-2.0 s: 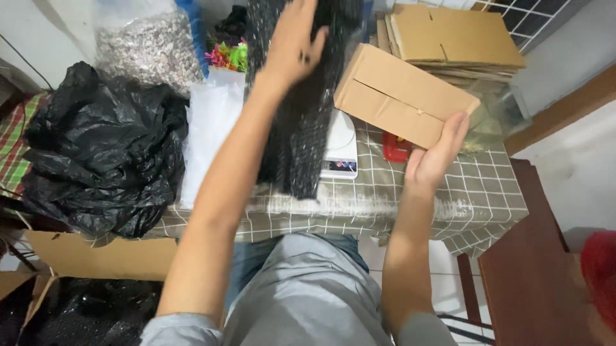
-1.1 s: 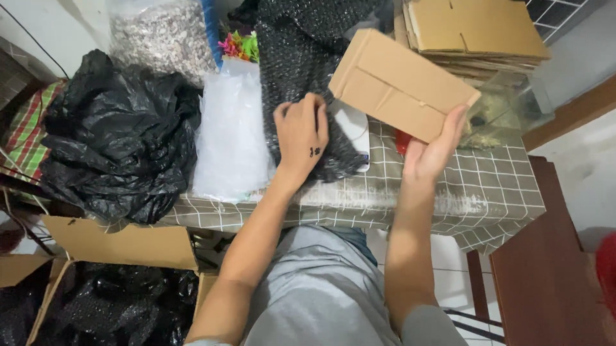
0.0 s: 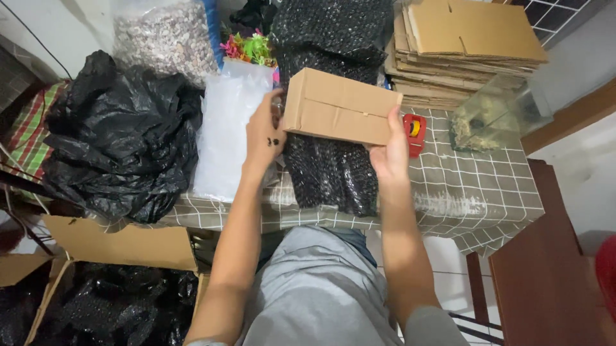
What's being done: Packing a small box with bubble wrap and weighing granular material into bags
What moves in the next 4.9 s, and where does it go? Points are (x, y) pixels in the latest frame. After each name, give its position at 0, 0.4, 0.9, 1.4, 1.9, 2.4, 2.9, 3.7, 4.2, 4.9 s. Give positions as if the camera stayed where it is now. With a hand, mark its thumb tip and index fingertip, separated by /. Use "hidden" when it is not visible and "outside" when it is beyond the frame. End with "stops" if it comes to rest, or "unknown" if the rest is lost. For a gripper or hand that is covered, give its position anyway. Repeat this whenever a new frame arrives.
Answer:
small brown cardboard box: (342, 108) (344, 111) (324, 112) (332, 109) (326, 105) (328, 108) (327, 97) (326, 100) (331, 90) (338, 92)
black bubble wrap sheet: (332, 67) (322, 75) (322, 75) (322, 75) (322, 75) (325, 75) (334, 72) (330, 73) (332, 80) (332, 79)
left hand: (282, 123)/(282, 93) (276, 117)/(267, 96) (259, 102)/(259, 78) (317, 140)/(314, 99) (312, 137)/(307, 95) (314, 138)/(313, 98) (304, 133)/(317, 103) (284, 129)/(285, 127) (290, 106)/(287, 73) (344, 97)/(348, 89)
right hand: (398, 106)/(389, 101) (400, 103)/(397, 95) (372, 98)/(373, 91) (382, 96)/(377, 90) (394, 109)/(397, 97) (352, 215)/(343, 194) (365, 103)/(364, 96) (369, 94)/(380, 96) (374, 94)/(384, 102) (390, 74)/(385, 58)

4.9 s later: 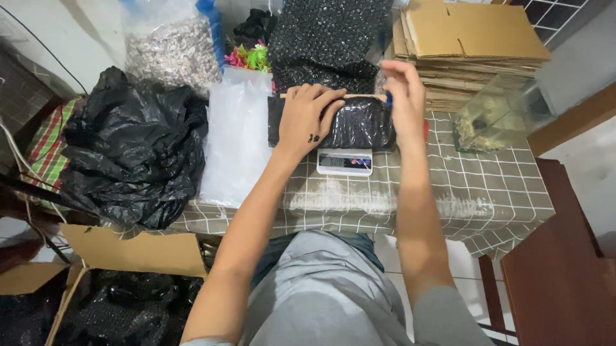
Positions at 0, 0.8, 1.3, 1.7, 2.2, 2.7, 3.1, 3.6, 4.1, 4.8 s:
black bubble wrap sheet: (330, 85) (329, 89) (347, 93) (362, 92) (344, 113) (339, 115) (329, 117) (328, 128) (325, 140) (326, 140)
left hand: (343, 101)/(347, 94) (337, 100)/(327, 90) (311, 109)/(318, 93) (315, 115)/(316, 82) (294, 105)/(291, 79) (284, 116)/(278, 100) (279, 135)/(276, 94) (280, 170)/(280, 114) (300, 120)/(312, 107) (347, 141)/(351, 113)
right hand: (388, 78)/(383, 63) (382, 98)/(384, 93) (351, 126)/(365, 110) (351, 131)/(360, 115) (352, 139)/(355, 134) (350, 143)/(354, 127) (358, 137)/(361, 112) (353, 138)/(356, 115) (352, 138)/(347, 122) (405, 143)/(399, 132)

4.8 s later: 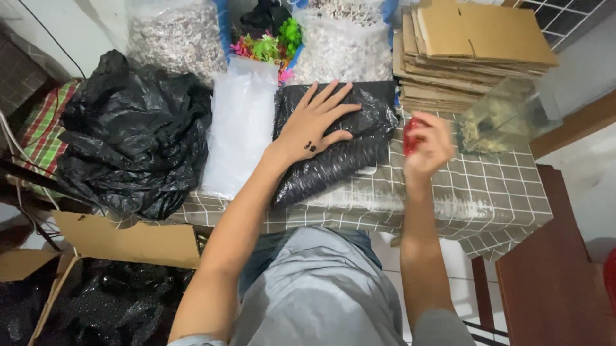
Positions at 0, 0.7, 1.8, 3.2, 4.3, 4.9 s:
black bubble wrap sheet: (334, 135) (338, 136) (338, 134) (338, 128) (334, 126) (329, 116)
left hand: (354, 137)/(359, 108) (345, 141)/(355, 107) (334, 142)/(327, 101) (321, 144)/(302, 98) (316, 131)/(299, 86) (303, 134)/(294, 93)
right hand: (412, 141)/(405, 130) (373, 125)/(403, 116) (379, 136)/(395, 122) (362, 136)/(389, 123) (379, 113)/(386, 99) (373, 127)/(380, 103)

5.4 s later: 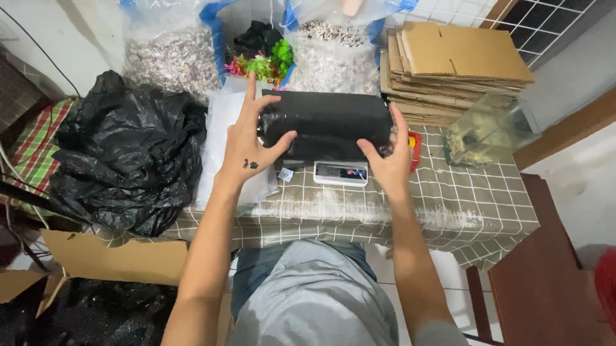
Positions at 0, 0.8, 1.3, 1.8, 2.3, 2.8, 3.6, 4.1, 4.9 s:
black bubble wrap sheet: (325, 125) (316, 122) (312, 118) stops
strip of clear tape: hidden hidden hidden hidden hidden hidden hidden (377, 156) (330, 155)
left hand: (293, 132)/(278, 97) (277, 111)/(272, 97) (385, 173)/(402, 157) (408, 168)/(431, 132) (410, 169)/(429, 135) (406, 168)/(421, 143) (406, 171)/(423, 136) (368, 163)/(368, 134) (324, 154)/(306, 123)
right hand: (357, 139)/(395, 102) (369, 127)/(361, 109) (427, 148)/(424, 145) (411, 153)/(416, 154) (415, 157)/(416, 158) (411, 162)/(412, 163) (410, 167)/(415, 166) (404, 156)/(388, 150) (333, 162)/(335, 139)

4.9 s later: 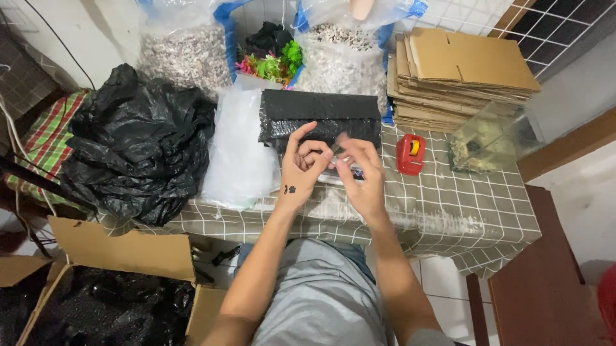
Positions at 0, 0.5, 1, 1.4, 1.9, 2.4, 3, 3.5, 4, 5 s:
strip of clear tape: (336, 154) (340, 157) (357, 147) (330, 132) (323, 130) (322, 131) (331, 130) (330, 128) (321, 134) (327, 132)
left hand: (331, 153)/(314, 122) (333, 156)/(321, 128) (323, 126)/(328, 115) (322, 134)/(326, 129) (318, 138)/(319, 135) (317, 138)/(316, 128) (318, 142)/(316, 146) (321, 144)/(316, 129) stops
right hand: (339, 161)/(342, 139) (346, 148)/(346, 145) (364, 141)/(370, 138) (336, 136)/(337, 132) (330, 133)/(328, 129) (326, 135)/(324, 133) (335, 135)/(332, 124) (336, 127)/(334, 126) (327, 136)/(325, 134) (337, 135)/(337, 128)

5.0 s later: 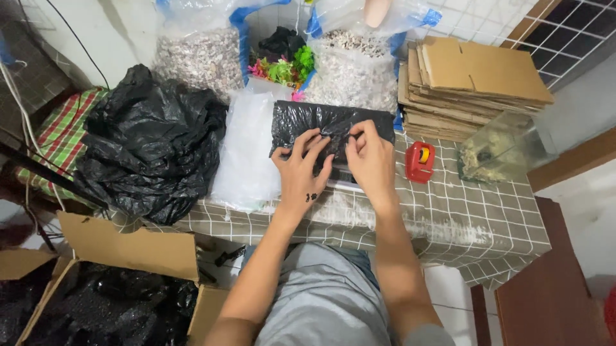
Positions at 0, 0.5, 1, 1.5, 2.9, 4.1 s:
black bubble wrap sheet: (333, 131) (335, 127) (336, 123) (372, 120) outside (590, 200)
left hand: (331, 155)/(329, 141) (313, 143)/(319, 131) (294, 132)/(282, 122) (305, 135)/(293, 118) outside (563, 211)/(548, 208)
right hand: (348, 144)/(349, 137) (381, 140)/(386, 131) (373, 141)/(380, 139) (412, 151)/(435, 138) outside (541, 223)/(558, 228)

